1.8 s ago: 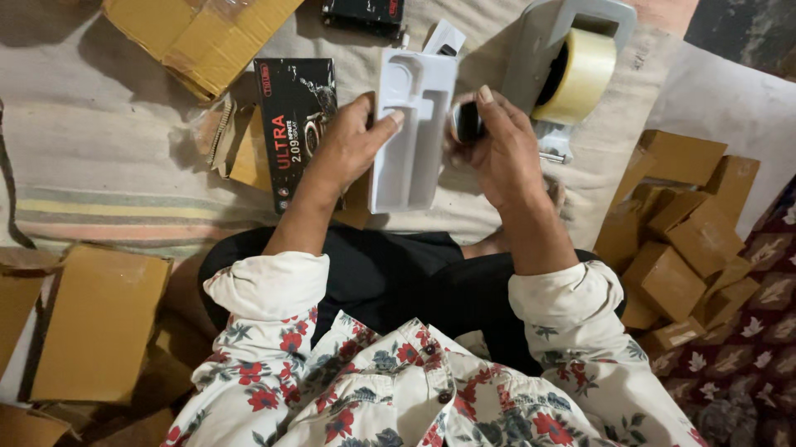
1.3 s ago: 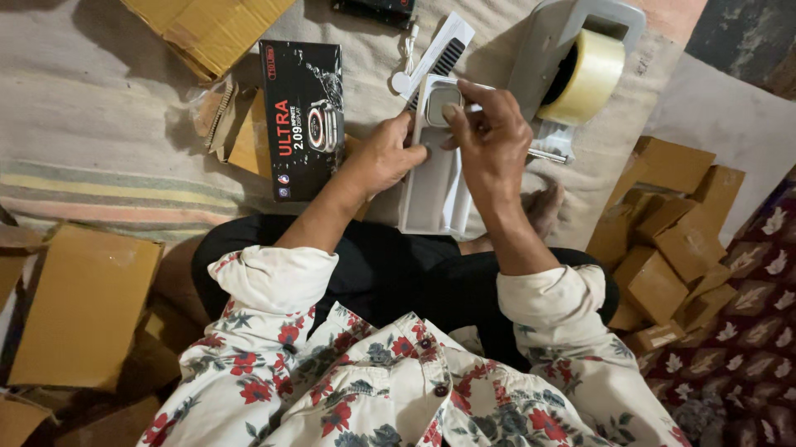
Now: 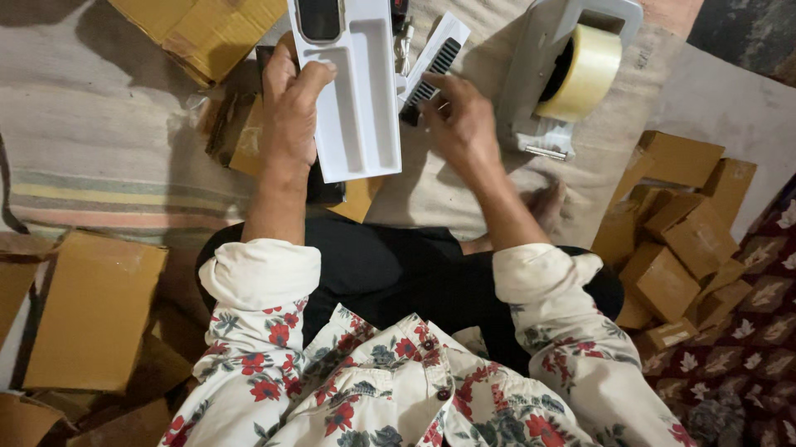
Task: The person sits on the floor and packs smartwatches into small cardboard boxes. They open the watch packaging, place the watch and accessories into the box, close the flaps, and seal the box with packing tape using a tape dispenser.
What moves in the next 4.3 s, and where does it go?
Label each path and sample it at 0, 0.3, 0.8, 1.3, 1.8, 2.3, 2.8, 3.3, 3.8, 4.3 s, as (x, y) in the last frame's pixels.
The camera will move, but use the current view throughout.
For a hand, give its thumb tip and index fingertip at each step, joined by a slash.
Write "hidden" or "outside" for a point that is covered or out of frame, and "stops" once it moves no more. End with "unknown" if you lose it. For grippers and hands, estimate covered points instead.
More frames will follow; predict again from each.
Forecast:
white plastic tray: (352, 81) (350, 80) (354, 89) (356, 93) (355, 97) (355, 95) (358, 99) (382, 102) (370, 98) (342, 87)
smartwatch body: (320, 17) (319, 17) (330, 30) (333, 39) (333, 45) (334, 43) (335, 43) (366, 46) hidden hidden
long black watch strap: (430, 77) (440, 94) (469, 101) (454, 79) (453, 104) (431, 106) (444, 100) (405, 115) (393, 103) (360, 89)
left hand: (327, 71)/(328, 39) (331, 61)/(326, 34) (337, 66)/(335, 46) (339, 63)/(340, 43) (340, 64)/(337, 42) (341, 66)/(339, 42) (339, 66)/(341, 46) (366, 76)/(372, 59) (344, 67)/(348, 49) (306, 55)/(309, 57)
right hand: (431, 110)/(433, 78) (450, 105)/(440, 84) (475, 89)/(478, 79) (449, 104)/(466, 103) (459, 105)/(477, 95) (448, 101)/(451, 94) (451, 102)/(458, 101) (417, 110)/(423, 111) (446, 88)/(452, 95) (417, 109)/(431, 86)

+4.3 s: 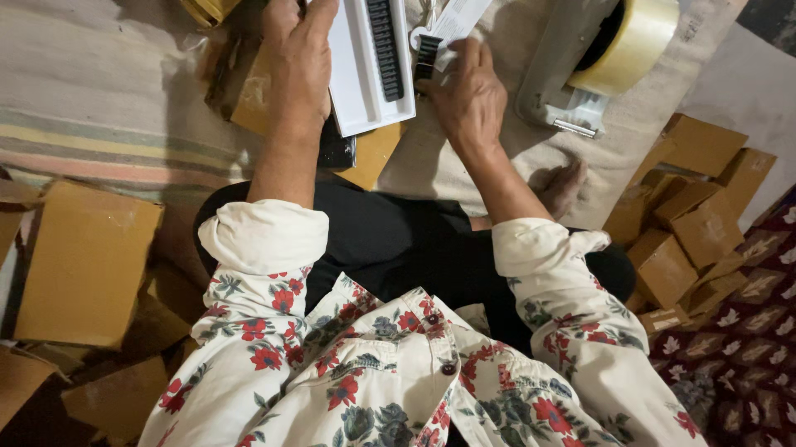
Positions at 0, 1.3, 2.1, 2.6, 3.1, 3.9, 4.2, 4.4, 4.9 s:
white plastic tray: (363, 41) (367, 49) (387, 56) (399, 61) (346, 35) (388, 51) (401, 56) (399, 56) (348, 36)
long black watch strap: (384, 45) (387, 52) (409, 61) hidden hidden hidden hidden hidden hidden
black watch strap with buckle: (427, 57) (430, 106) (444, 66) (421, 66) (367, 37) (405, 58) (422, 61) (420, 62) (366, 38)
white paper leaflet: (458, 21) (458, 21) (458, 21) (458, 21) (456, 20) (454, 71) (463, 48) (470, 32) hidden
left hand: outside/(329, 2) outside/(339, 7) (364, 15)/outside (379, 27)/(384, 5) outside (366, 14)/outside (379, 22)/outside (370, 20)/outside outside
right hand: (437, 76)/(455, 52) (444, 91)/(419, 88) (468, 55)/(475, 55) (439, 65)/(450, 70) (444, 52)/(477, 28) (472, 87)/(479, 85) (458, 76)/(469, 84) (465, 69)/(472, 77) (443, 60)/(433, 37)

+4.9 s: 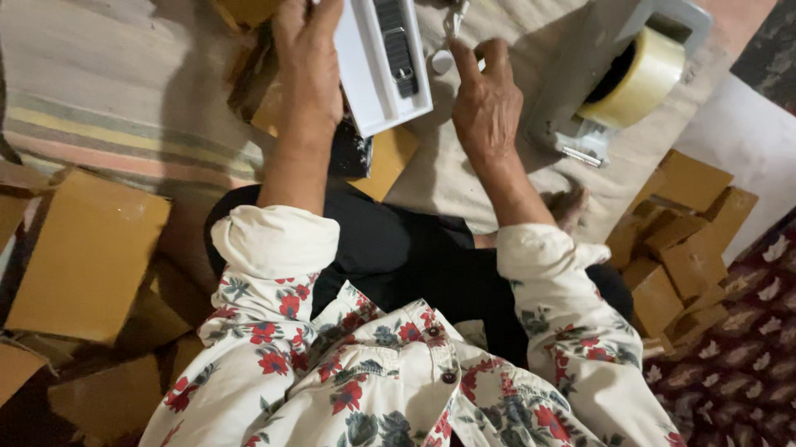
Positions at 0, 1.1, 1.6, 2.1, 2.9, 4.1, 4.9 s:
white plastic tray: (379, 43) (416, 55) (406, 51) (429, 69) (438, 66) (457, 63) (441, 68)
smartwatch body: hidden hidden hidden (421, 7) outside outside hidden
black watch strap with buckle: (398, 47) (438, 58) (426, 53) (452, 61) (461, 29) (484, 29) hidden
white paper leaflet: hidden (481, 121) (503, 83) (480, 70) (443, 94) (461, 99) hidden
white charging cable: (448, 43) (400, 69) (387, 62) (419, 92) (407, 86) (437, 86) hidden
black smartwatch retail box: (350, 151) (350, 151) (350, 151) (350, 151) (350, 151) (370, 55) (420, 68)
left hand: outside (391, 22)/(400, 11) (377, 12)/outside (418, 42)/(424, 19) (411, 37)/(420, 21) (376, 46)/(400, 6) (438, 59)/outside
right hand: (466, 75)/(459, 52) (474, 112)/(505, 115) (508, 89)/(510, 84) (494, 81)/(498, 71) (486, 69)/(491, 44) (454, 70)/(471, 46) (460, 74)/(437, 39)

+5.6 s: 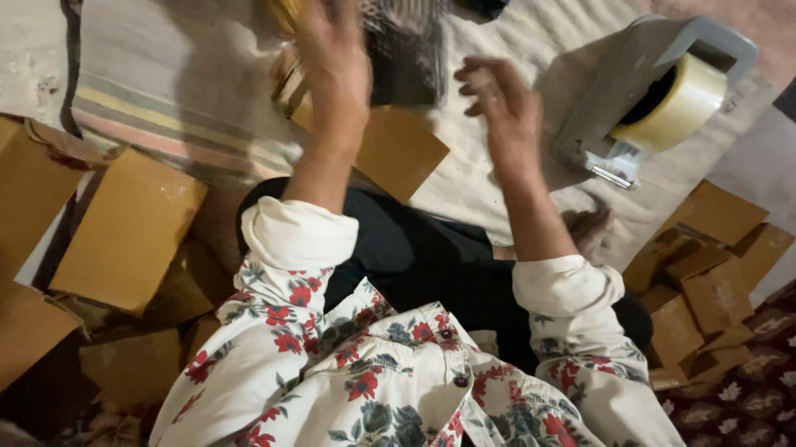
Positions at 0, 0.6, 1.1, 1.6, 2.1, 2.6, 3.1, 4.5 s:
black smartwatch retail box: (404, 43) (426, 57) (434, 59) (458, 139) (491, 162) stops
small brown cardboard box: (379, 137) (336, 119) (589, 56) (540, 37) (487, 60) (453, 106) (480, 102) (465, 141)
left hand: outside/(364, 6) (384, 6)/(394, 16) (384, 27)/(400, 16) (442, 68)/(432, 75) (395, 9)/(414, 0) (425, 19)/(425, 21) (452, 35)/(483, 19) (452, 67)/(476, 45)
right hand: (471, 92)/(471, 76) (397, 141)/(398, 126) (627, 65)/(642, 52) (572, 70)/(568, 54) (518, 109)/(513, 79) (488, 73)/(492, 65) (552, 28)/(533, 59) (539, 71)/(506, 77)

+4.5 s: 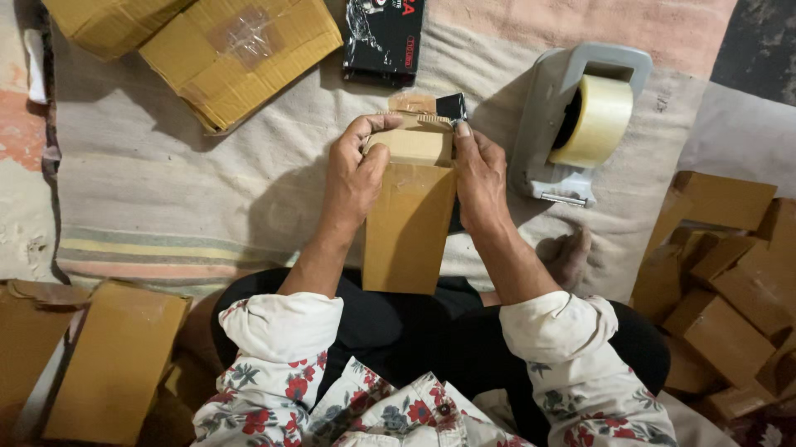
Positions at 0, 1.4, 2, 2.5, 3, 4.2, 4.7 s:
black smartwatch retail box: (451, 109) (440, 163) (495, 107) (462, 130) (405, 156) hidden hidden
small brown cardboard box: (410, 205) (374, 186) (398, 217) (408, 227) (400, 206) (407, 221) (438, 259)
left hand: (380, 146)/(397, 122) (325, 130)/(342, 105) (376, 147)/(389, 142) (390, 143)/(409, 149) (374, 131)/(392, 134) (434, 187)/(402, 157) (484, 241)/(499, 197)
right hand: (463, 125)/(440, 136) (438, 159)/(458, 146) (531, 104)/(534, 83) (468, 133)/(494, 80) (432, 153)/(434, 138) (438, 173)/(442, 170) (570, 175)/(580, 175)

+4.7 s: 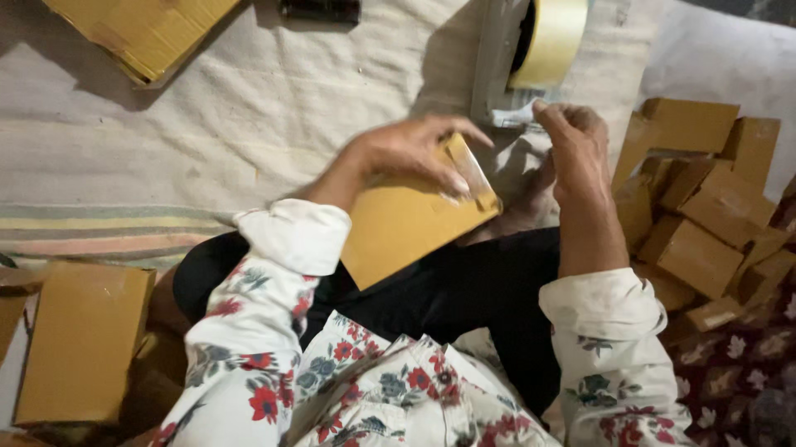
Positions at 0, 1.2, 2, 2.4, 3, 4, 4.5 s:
small brown cardboard box: (410, 214) (441, 205) (418, 200) (368, 171) (379, 170) (398, 189) (371, 167)
strip of clear tape: hidden (510, 101) (486, 143) (434, 122) (401, 125) (411, 139) (353, 112)
left hand: (456, 191)/(470, 143) (470, 157)/(469, 120) (441, 150)/(419, 103) (376, 124)/(342, 99) (393, 154)/(361, 118) (426, 147)/(409, 120) (371, 156)/(342, 98)
right hand: (543, 112)/(554, 112) (507, 123)/(505, 130) (488, 134)/(490, 143) (440, 134)/(435, 144) (406, 131)/(404, 155) (398, 185)/(401, 196) (392, 199)/(403, 205)

